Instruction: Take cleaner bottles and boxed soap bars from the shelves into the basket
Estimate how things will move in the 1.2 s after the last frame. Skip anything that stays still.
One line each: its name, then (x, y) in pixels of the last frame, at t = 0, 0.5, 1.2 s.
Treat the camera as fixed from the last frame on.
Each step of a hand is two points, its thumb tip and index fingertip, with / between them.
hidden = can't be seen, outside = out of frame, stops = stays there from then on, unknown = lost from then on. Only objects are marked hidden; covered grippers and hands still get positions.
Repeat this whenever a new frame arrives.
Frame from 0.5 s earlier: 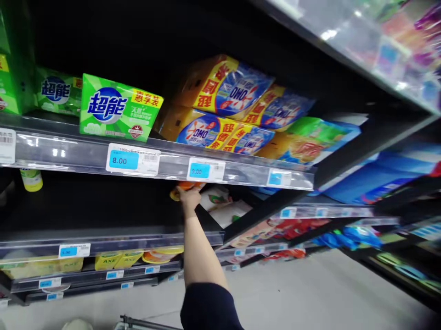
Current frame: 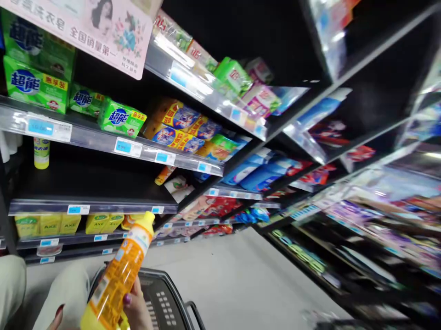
orange detergent bottle with yellow cap: (121, 273) outside hidden
right hand: (124, 294)/(115, 262) outside unknown

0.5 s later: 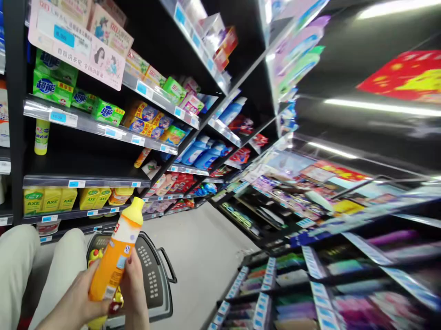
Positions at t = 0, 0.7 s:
orange detergent bottle with yellow cap: (116, 257) (130, 303)
left hand: (114, 301)/(113, 269) outside
right hand: (127, 258)/(114, 244) (169, 288)/(130, 279)

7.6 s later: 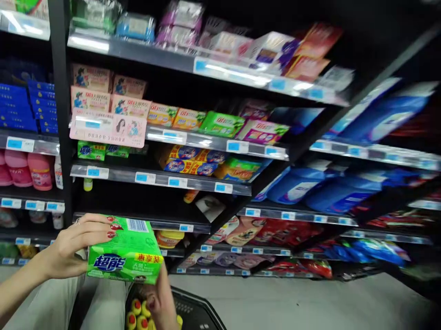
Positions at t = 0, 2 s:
green laundry soap pack: (124, 249) outside
left hand: (103, 257)/(113, 238) (64, 320)/(65, 314)

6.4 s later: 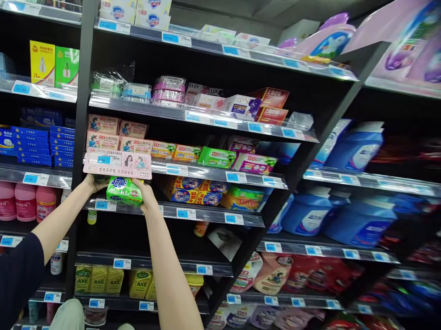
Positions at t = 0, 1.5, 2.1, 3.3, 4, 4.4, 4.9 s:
green laundry soap pack: (124, 191) outside outside hidden outside outside outside
right hand: (128, 178)/(128, 177) (140, 327)/(138, 319) outside/(141, 315) outside/(142, 315) outside/(157, 319) outside outside

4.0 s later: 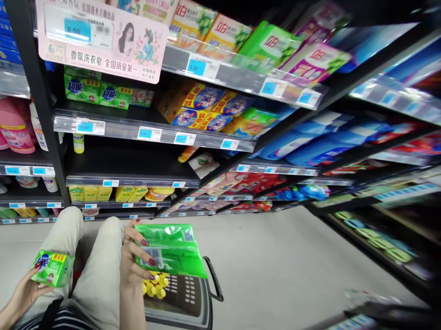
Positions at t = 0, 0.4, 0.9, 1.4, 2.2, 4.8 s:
green laundry soap pack: (169, 249) (164, 265) (163, 254) (137, 230) (140, 255) (146, 243)
right hand: (130, 229)/(145, 221) (132, 236)/(137, 238) (136, 233)/(136, 231) (139, 249)/(124, 235) (128, 266)/(124, 272) (141, 244)/(146, 243)

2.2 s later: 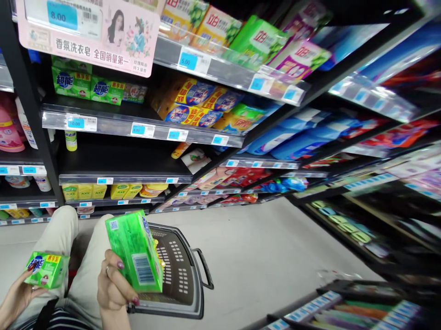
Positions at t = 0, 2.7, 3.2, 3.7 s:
green laundry soap pack: (134, 251) (141, 239) (144, 235) (147, 229)
green laundry soap pack: (45, 270) hidden hidden (95, 243)
right hand: (123, 264)/(118, 270) (136, 240)/(141, 239) unknown

